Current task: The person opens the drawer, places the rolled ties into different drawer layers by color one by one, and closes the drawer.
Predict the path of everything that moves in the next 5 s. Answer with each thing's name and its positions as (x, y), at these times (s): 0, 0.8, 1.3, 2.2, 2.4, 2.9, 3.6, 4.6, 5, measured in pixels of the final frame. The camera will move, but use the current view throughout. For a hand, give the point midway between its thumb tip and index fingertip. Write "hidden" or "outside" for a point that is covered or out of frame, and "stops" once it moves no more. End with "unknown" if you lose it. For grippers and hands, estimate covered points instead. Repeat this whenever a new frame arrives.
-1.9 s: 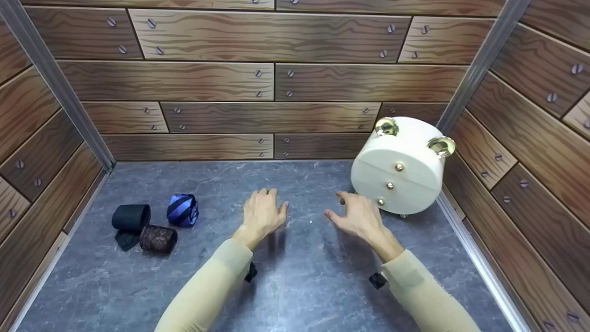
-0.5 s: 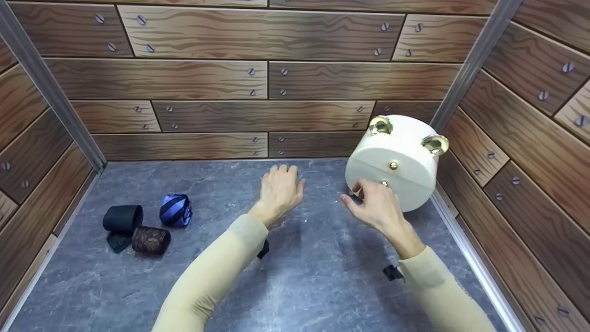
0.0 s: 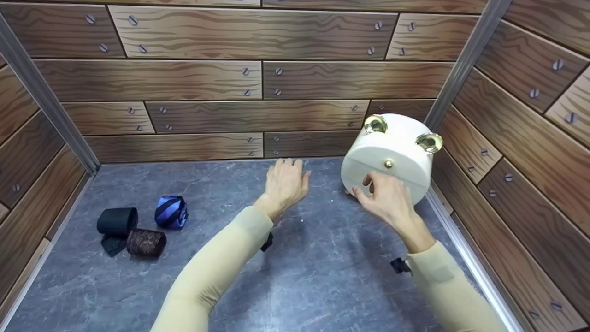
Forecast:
left hand: (312, 176) (327, 167) (337, 158) (353, 145) (358, 142) (369, 135) (370, 129) (371, 130) (365, 130)
right hand: (367, 192) (392, 182) (413, 176) (438, 164) (440, 163) (444, 158) (445, 155) (443, 155) (437, 152)

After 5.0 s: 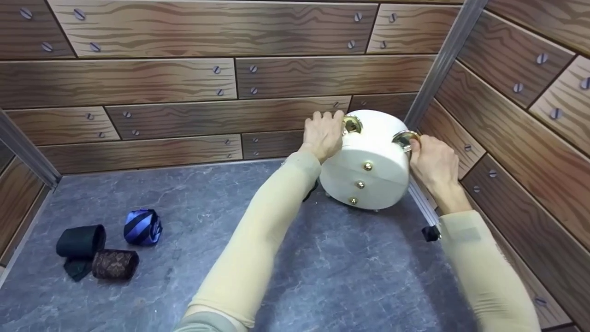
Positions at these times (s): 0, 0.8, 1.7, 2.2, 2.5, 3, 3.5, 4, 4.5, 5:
round cream drawer organizer with gold ears: (367, 160) (351, 159) (321, 157) (308, 157) (301, 158) (290, 159) (277, 162) (264, 163) (258, 163) (255, 163)
cream top drawer with gold knob: (368, 166) (352, 165) (324, 164) (309, 165) (303, 165) (291, 167) (279, 170) (265, 172) (259, 171) (256, 172)
left hand: (347, 129) (327, 132) (297, 132) (282, 133) (274, 134) (261, 137) (248, 140) (233, 142) (227, 142) (226, 143)
right hand: (421, 151) (402, 147) (372, 142) (358, 139) (350, 138) (337, 139) (325, 139) (311, 138) (306, 139) (303, 140)

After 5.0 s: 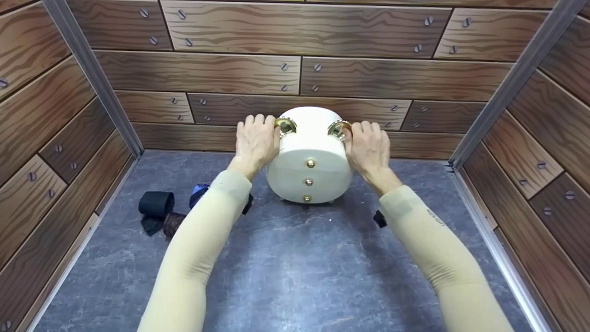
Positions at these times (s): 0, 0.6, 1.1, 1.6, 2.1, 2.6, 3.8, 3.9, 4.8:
left hand: (285, 133) (283, 137) (291, 140) (301, 157) (318, 174) (325, 175) (325, 169) (326, 169) (324, 178)

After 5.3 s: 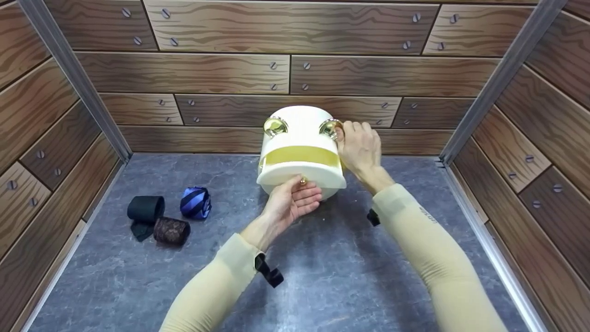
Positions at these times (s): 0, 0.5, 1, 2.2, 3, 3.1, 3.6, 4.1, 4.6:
cream top drawer with gold knob: (302, 172) (302, 179) (302, 182) (302, 187) stops
left hand: (317, 184) (317, 192) (316, 194) (318, 204) (323, 221) (324, 224) (320, 243) (309, 249) (295, 247)

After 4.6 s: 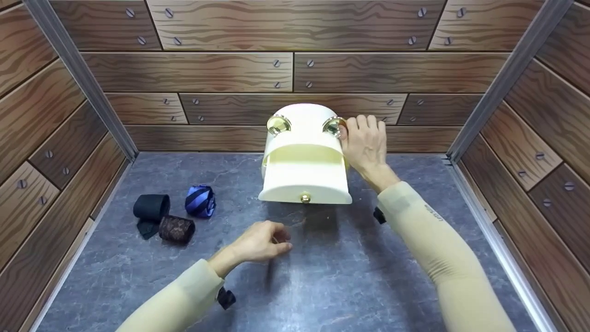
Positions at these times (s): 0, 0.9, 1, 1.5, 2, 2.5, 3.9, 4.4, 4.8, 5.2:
left hand: (299, 246) (267, 239) (263, 237) (246, 234) (227, 233) (206, 232) (190, 233) (192, 233) (191, 231) (192, 227)

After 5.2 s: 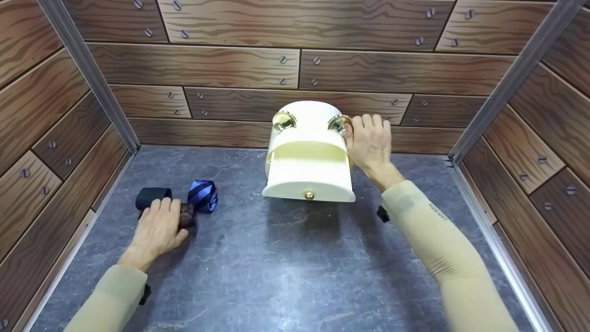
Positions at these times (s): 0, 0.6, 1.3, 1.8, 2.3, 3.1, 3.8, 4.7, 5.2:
rolled brown patterned tie: (182, 216) (194, 210) (214, 194) (225, 180) (231, 168) (262, 148) (286, 144) (309, 146) (315, 148)
left hand: (194, 221) (207, 213) (224, 199) (233, 187) (239, 173) (267, 155) (290, 151) (312, 154) (318, 157)

